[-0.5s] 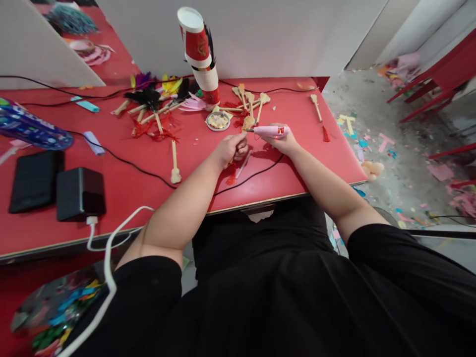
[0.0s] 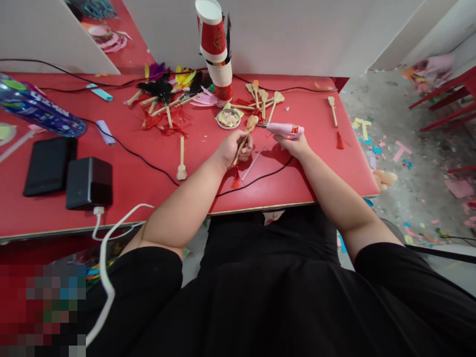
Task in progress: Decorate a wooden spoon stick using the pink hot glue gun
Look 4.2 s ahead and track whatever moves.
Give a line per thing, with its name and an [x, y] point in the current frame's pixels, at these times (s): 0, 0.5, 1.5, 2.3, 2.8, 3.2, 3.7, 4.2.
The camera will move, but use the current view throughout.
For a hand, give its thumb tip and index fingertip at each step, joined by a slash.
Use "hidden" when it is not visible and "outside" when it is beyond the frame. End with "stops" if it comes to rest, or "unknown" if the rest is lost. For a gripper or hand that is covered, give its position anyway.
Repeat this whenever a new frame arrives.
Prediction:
pink hot glue gun: [285, 130] [288, 127] [292, 121] [299, 115] [304, 114] [290, 122] [287, 121] [305, 110]
wooden spoon stick with red tassel: [244, 142] [251, 142] [257, 140] [261, 111] [254, 121] [246, 132] stops
left hand: [250, 131]/[248, 144] [254, 137]/[246, 149] [261, 142]/[257, 151] [261, 104]/[264, 114] unknown
right hand: [272, 136]/[268, 129] [275, 134]/[273, 126] [281, 127]/[283, 131] [313, 107]/[289, 125] [305, 103]/[293, 124] [277, 129]/[280, 132] [280, 127]/[278, 137] [289, 118]/[288, 127]

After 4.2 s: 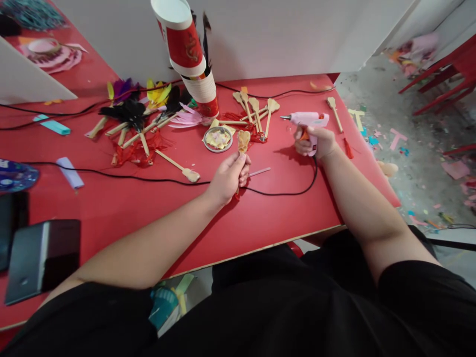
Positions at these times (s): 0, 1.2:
pink hot glue gun: [309, 122] [297, 135]
wooden spoon stick with red tassel: [241, 159] [251, 168]
left hand: [250, 148]/[246, 163] [259, 166]/[258, 178]
right hand: [292, 134]/[290, 142] [284, 144]/[283, 148]

